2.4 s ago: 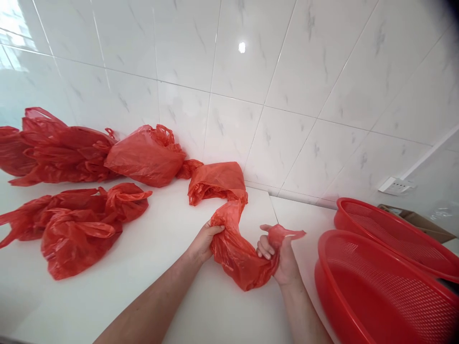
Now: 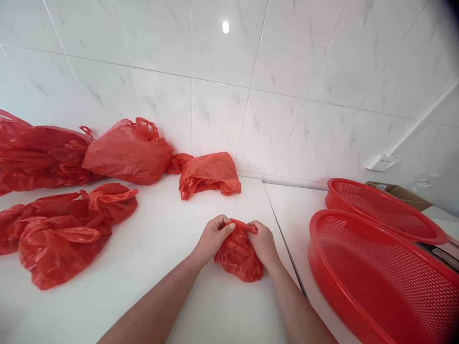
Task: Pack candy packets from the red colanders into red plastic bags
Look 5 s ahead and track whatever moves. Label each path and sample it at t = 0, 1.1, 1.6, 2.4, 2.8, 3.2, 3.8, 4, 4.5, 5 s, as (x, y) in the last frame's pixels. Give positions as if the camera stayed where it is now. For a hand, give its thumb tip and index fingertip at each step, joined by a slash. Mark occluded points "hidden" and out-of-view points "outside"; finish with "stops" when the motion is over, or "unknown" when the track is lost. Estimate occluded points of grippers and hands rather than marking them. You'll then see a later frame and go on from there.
red plastic bag: (239, 251) (233, 226) (228, 228) (207, 223) (137, 218) (128, 231) (103, 241) (104, 232) stops
left hand: (235, 225)/(230, 232) (195, 204)/(195, 207) (228, 226)/(217, 203) (211, 215)/(209, 220) (158, 209)/(143, 200) (187, 224)/(180, 212) (168, 215)/(155, 209) (162, 211)/(149, 207) (170, 207)/(160, 200) (196, 205)/(198, 193)
right hand: (246, 232)/(245, 230) (269, 219)/(269, 217) (241, 232)/(251, 210) (228, 236)/(236, 216) (230, 236)/(234, 221) (230, 238)/(233, 223) (231, 239)/(229, 229) (231, 240)/(227, 233) (218, 221)/(217, 214) (222, 199)/(225, 187)

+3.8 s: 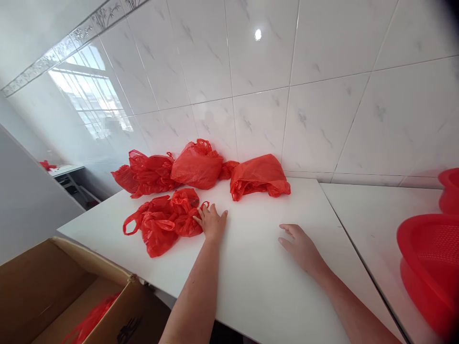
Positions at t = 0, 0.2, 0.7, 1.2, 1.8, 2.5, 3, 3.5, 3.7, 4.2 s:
red plastic bag: hidden hidden hidden hidden (268, 203) (272, 209) (273, 208) (275, 207) (276, 209) (280, 216)
left hand: (224, 211)/(214, 206) (219, 208)/(210, 204) (225, 205)/(217, 199) (246, 203)/(247, 193) (256, 206)/(256, 197) (273, 216)/(271, 211) (264, 205)/(262, 206) (258, 204)/(254, 209) (258, 207)/(256, 210) (269, 216)/(264, 199)
right hand: (282, 237)/(279, 228) (283, 238)/(278, 231) (268, 220)/(266, 213) (270, 199)/(273, 187) (270, 208)/(271, 206) (292, 211)/(286, 212) (293, 217)/(293, 217) (312, 214)/(316, 213) (316, 212)/(320, 212) (316, 213)/(319, 213)

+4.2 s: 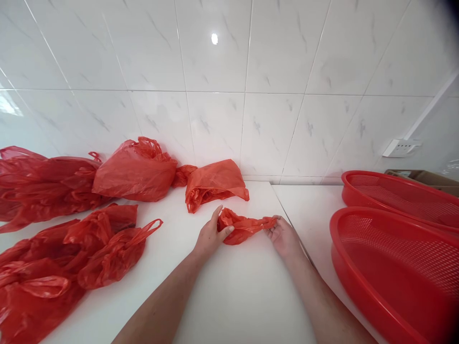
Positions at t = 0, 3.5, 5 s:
red plastic bag: (241, 226) (242, 244) (251, 247)
left hand: (230, 228)/(224, 210) (242, 234)/(244, 248) (246, 256)/(260, 256)
right hand: (272, 219)/(275, 218) (255, 251)/(254, 245) (258, 228)/(256, 219)

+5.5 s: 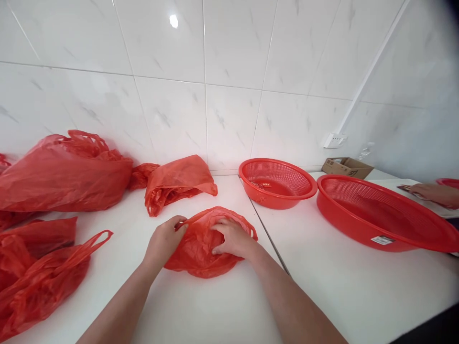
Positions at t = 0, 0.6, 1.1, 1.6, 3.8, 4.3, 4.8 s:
red plastic bag: (208, 243) (197, 224) stops
red plastic colander: (278, 183) (276, 182) (273, 179) (282, 187) (317, 294) stops
handful of red candy packets: (264, 184) (264, 184) (264, 184) (264, 184) hidden hidden (303, 252)
left hand: (188, 226)/(189, 224) (172, 218)/(169, 218) (166, 214)/(165, 218) (167, 216)/(166, 218) (167, 218)/(166, 221) stops
right hand: (212, 257)/(209, 229) (260, 200)/(265, 185) (260, 207)/(263, 197) (254, 224)/(255, 215) unknown

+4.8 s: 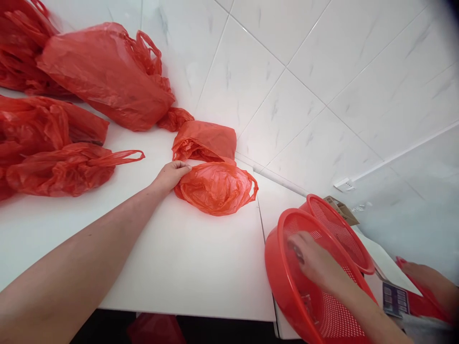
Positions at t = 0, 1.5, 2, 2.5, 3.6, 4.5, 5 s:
red plastic colander: (319, 279) (319, 279) (319, 279) (319, 279) (319, 279) (332, 292) (328, 287)
handful of red candy packets: (297, 252) (215, 189) stops
few red candy packets: hidden (307, 304) (307, 285) (306, 268) (206, 185) stops
right hand: (303, 250)/(291, 242) (307, 275)/(305, 272) unknown

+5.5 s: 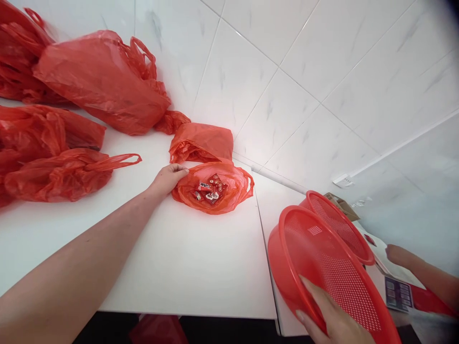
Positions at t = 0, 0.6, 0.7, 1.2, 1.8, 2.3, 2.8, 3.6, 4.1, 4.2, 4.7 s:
red plastic bag: (212, 187) (209, 187) (208, 185) (217, 173) (216, 171) (212, 170) (223, 208) (216, 185) (212, 181) (213, 182) (214, 189)
red plastic colander: (328, 279) (331, 267) stops
handful of red candy packets: (213, 190) (213, 190) (213, 190) (233, 174) hidden hidden hidden hidden hidden hidden hidden
left hand: (191, 172)/(187, 173) (186, 181)/(175, 166) (188, 185)/(174, 168) (212, 141)/(203, 129) (236, 110)/(230, 90) (191, 91)/(194, 69) (190, 138)/(180, 124) (207, 168)/(205, 164) (200, 162)/(204, 162) (201, 162)/(207, 163) (213, 174)/(214, 172)
right hand: (303, 304)/(302, 276) (240, 190)/(254, 188) (236, 188)/(245, 183) (253, 187)/(249, 185) (262, 186)/(251, 187) (270, 170)/(261, 168) (275, 181)/(277, 180) (250, 180)/(239, 176) (233, 172)/(229, 171) (233, 174)/(228, 172) (231, 174)/(223, 174)

